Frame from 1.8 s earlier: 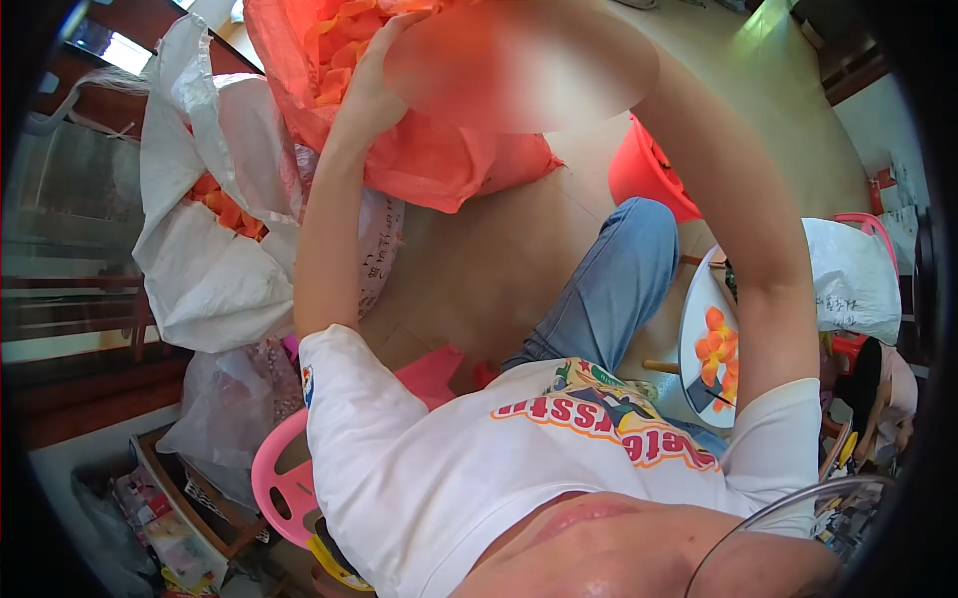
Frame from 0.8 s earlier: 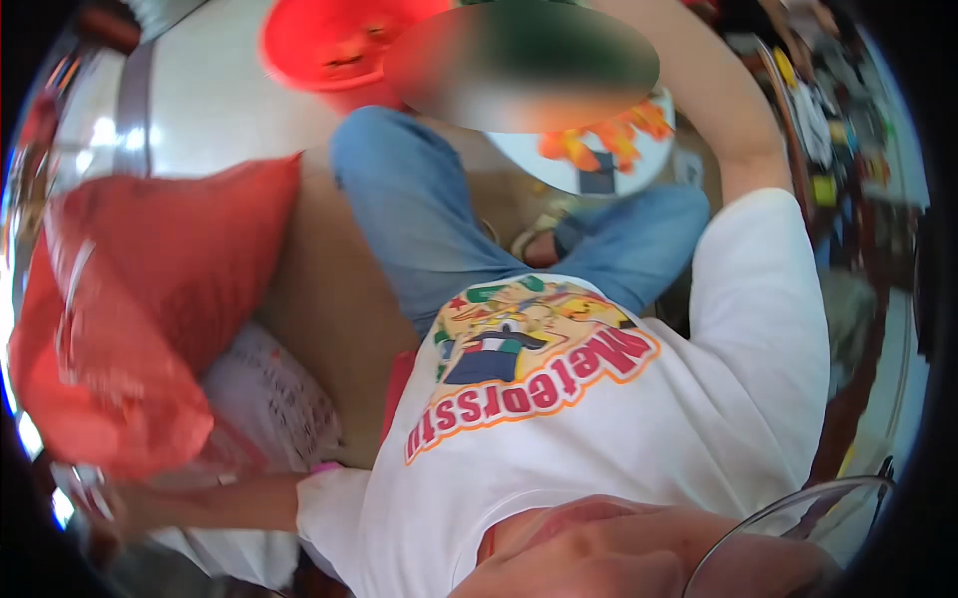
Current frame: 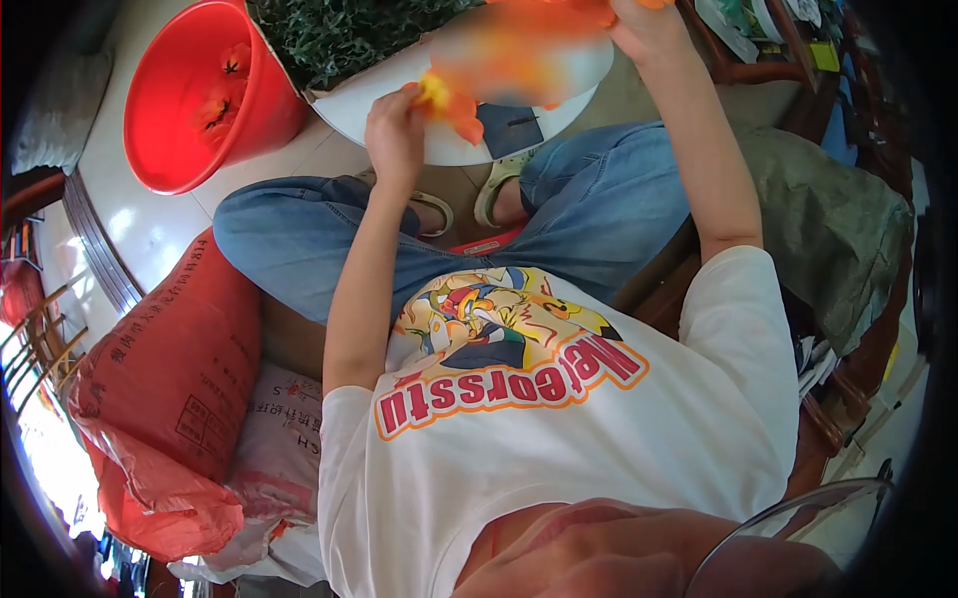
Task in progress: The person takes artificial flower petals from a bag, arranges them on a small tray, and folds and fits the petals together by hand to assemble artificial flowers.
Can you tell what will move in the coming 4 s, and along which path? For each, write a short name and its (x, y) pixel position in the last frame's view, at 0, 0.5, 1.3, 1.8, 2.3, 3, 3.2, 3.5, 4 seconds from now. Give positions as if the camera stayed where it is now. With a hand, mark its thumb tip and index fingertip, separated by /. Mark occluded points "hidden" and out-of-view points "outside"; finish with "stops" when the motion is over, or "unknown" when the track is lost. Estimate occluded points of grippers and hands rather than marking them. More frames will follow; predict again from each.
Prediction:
bunch of orange fabric petals: (566, 15) (600, 25) (354, 95) (370, 111) (379, 124) (368, 113) (365, 118) (374, 120) (368, 126)
left hand: (420, 107)/(418, 90) (453, 125)/(446, 90) (350, 147)/(326, 124) (368, 142)/(323, 126) (368, 138)/(338, 126) (331, 156)/(315, 132) (300, 150)/(307, 135) (306, 140)/(315, 124) (320, 150)/(327, 136)
right hand: outside (609, 7)/outside (361, 96)/(349, 71) (405, 127)/(353, 86) (429, 105)/(391, 88) (426, 169)/(412, 139) (434, 174)/(419, 151) (459, 193)/(446, 172) (403, 193)/(396, 141)

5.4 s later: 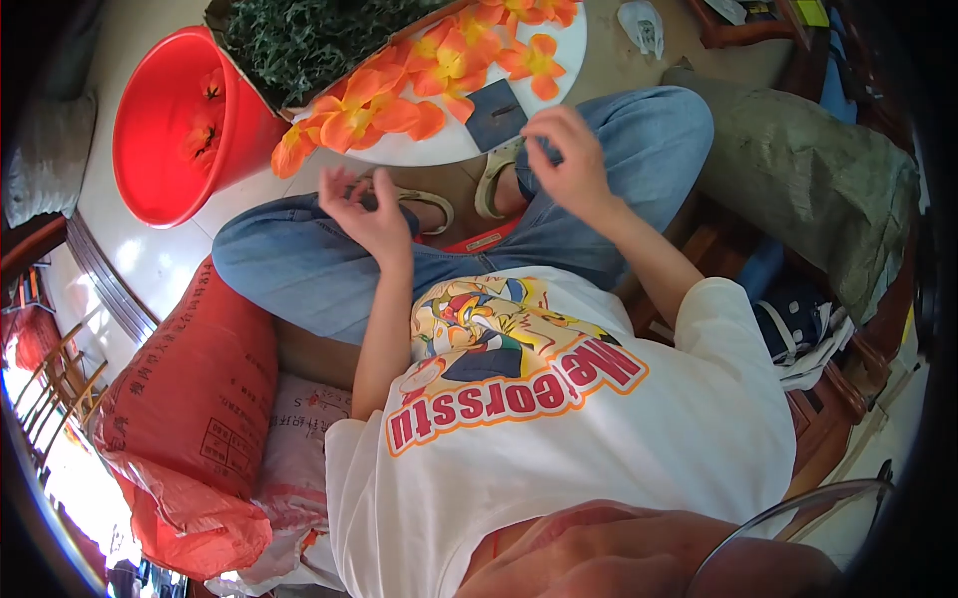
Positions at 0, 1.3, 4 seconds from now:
small orange petal piece: (557, 9) (594, 8) (561, 23)
left hand: (383, 173)/(328, 168) (490, 75)/(480, 55) (502, 119)/(500, 106)
right hand: (530, 141)/(531, 132) (595, 3)/outside outside

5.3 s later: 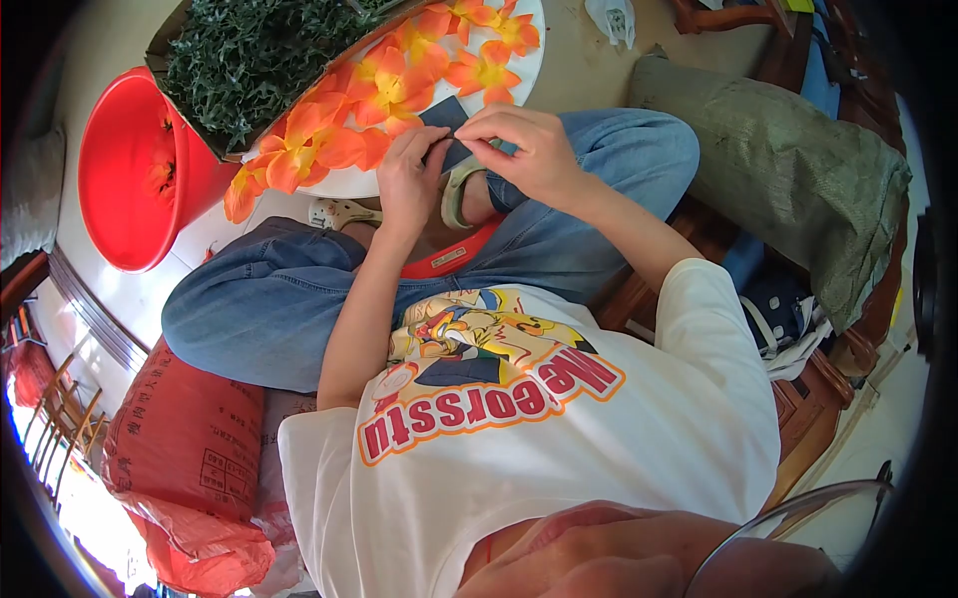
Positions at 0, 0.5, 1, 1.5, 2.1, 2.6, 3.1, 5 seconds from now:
small orange six-petal piece: (485, 72) (485, 72) (485, 72) (491, 76) (468, 155) (459, 142) (458, 134) hidden
left hand: (445, 145)/(442, 133) (445, 145)/(443, 133) (445, 144)/(443, 130) (427, 150)/(423, 130) (451, 166)/(439, 144) (437, 147)/(427, 130) (438, 140)/(426, 122) unknown
right hand: (473, 142)/(466, 134) (468, 148)/(460, 136) (492, 101)/(495, 75) (505, 78)/(495, 77) (480, 155)/(476, 158) (470, 137)/(461, 136) (469, 126)/(459, 126) unknown

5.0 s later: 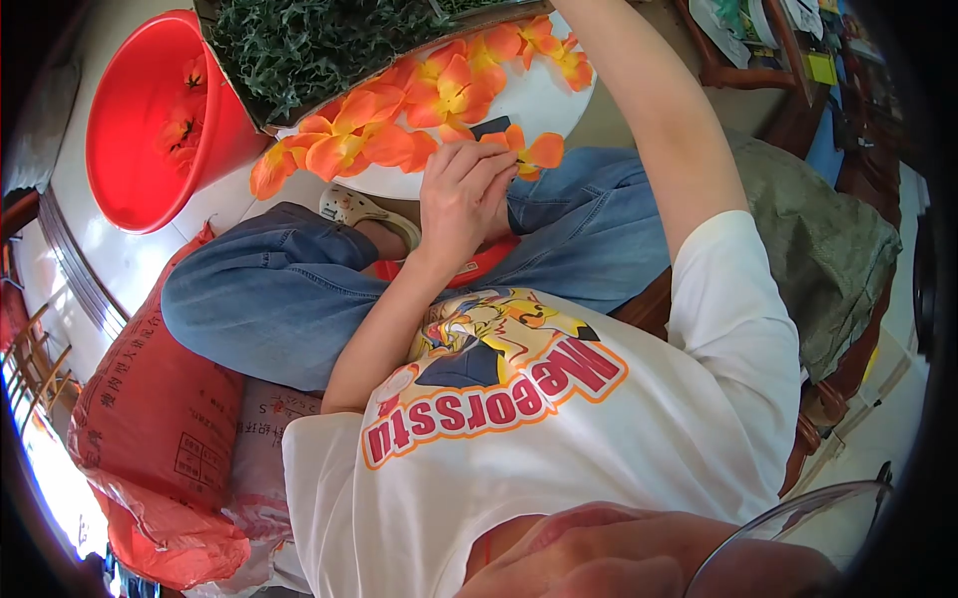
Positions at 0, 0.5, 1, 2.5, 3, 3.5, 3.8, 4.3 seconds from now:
small orange six-petal piece: hidden hidden (526, 153) (513, 147) (504, 156) stops
large orange three-petal piece: hidden hidden hidden hidden (489, 58) (489, 58) (489, 58) (530, 70)

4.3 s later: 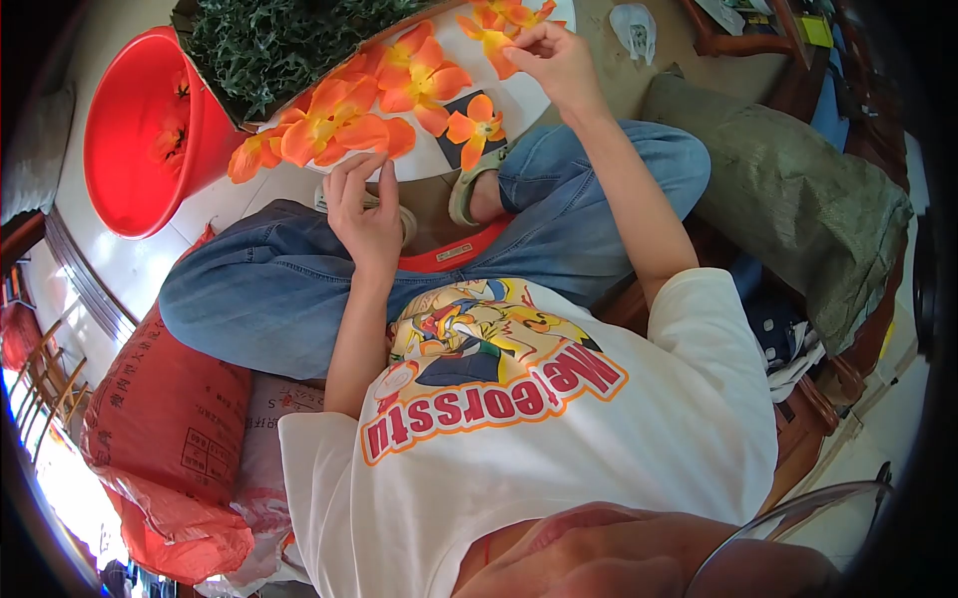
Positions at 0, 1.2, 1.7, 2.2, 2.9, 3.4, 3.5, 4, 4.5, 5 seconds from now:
large orange three-petal piece: (494, 39) (444, 205) (452, 173) (449, 171) (440, 174) (452, 166) (451, 165) (427, 189) (443, 191) (459, 158)
left hand: (390, 168)/(385, 156) (444, 194)/(452, 178) (466, 153)/(467, 141) (467, 154)/(466, 135) (451, 159)/(452, 149) (459, 157)/(456, 139) (462, 152)/(456, 135) (422, 183)/(426, 169) (442, 174)/(442, 158) (447, 134)/(472, 139)
right hand: (508, 51)/(510, 47) (519, 126)/(508, 112) (505, 114)/(485, 120) (498, 104)/(477, 121) (472, 96)/(461, 109) (500, 113)/(498, 91) (489, 138)/(489, 109) (510, 142)/(523, 101) (515, 126)/(508, 112) (504, 122)/(481, 132)

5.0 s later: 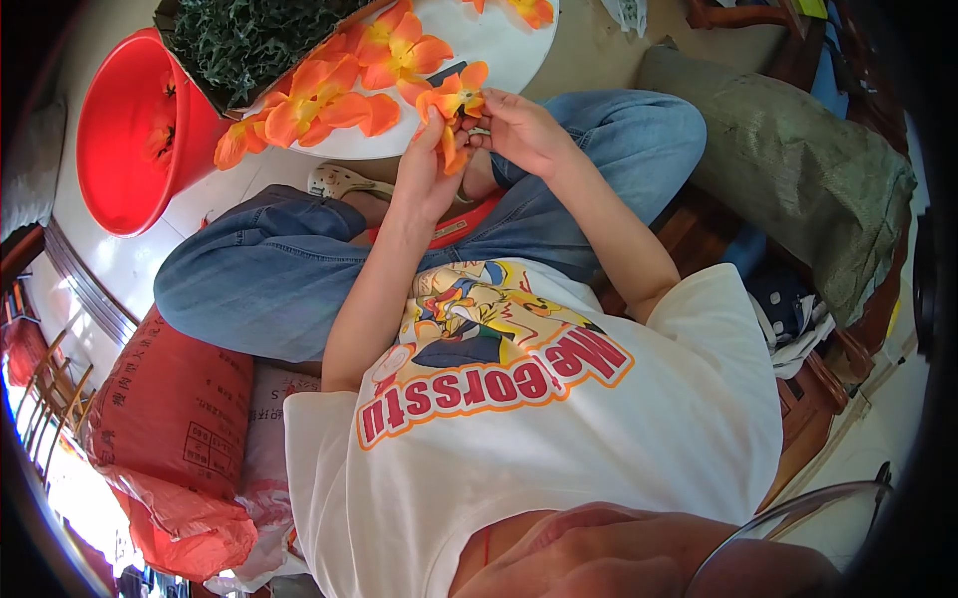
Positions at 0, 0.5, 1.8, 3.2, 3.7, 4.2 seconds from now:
large orange three-petal piece: (442, 127) (417, 151) (435, 125) (455, 151) (475, 105) (456, 100)
left hand: (429, 104)/(456, 107) (397, 126)/(418, 127) (438, 98)/(446, 95) (421, 156)/(433, 145) (455, 126)/(454, 114) (437, 105)/(447, 100)
right hand: (487, 89)/(464, 101) (476, 95)/(482, 65) (488, 65)/(471, 76) (469, 145)/(456, 133) (488, 110)/(480, 97) (483, 91)/(474, 90)

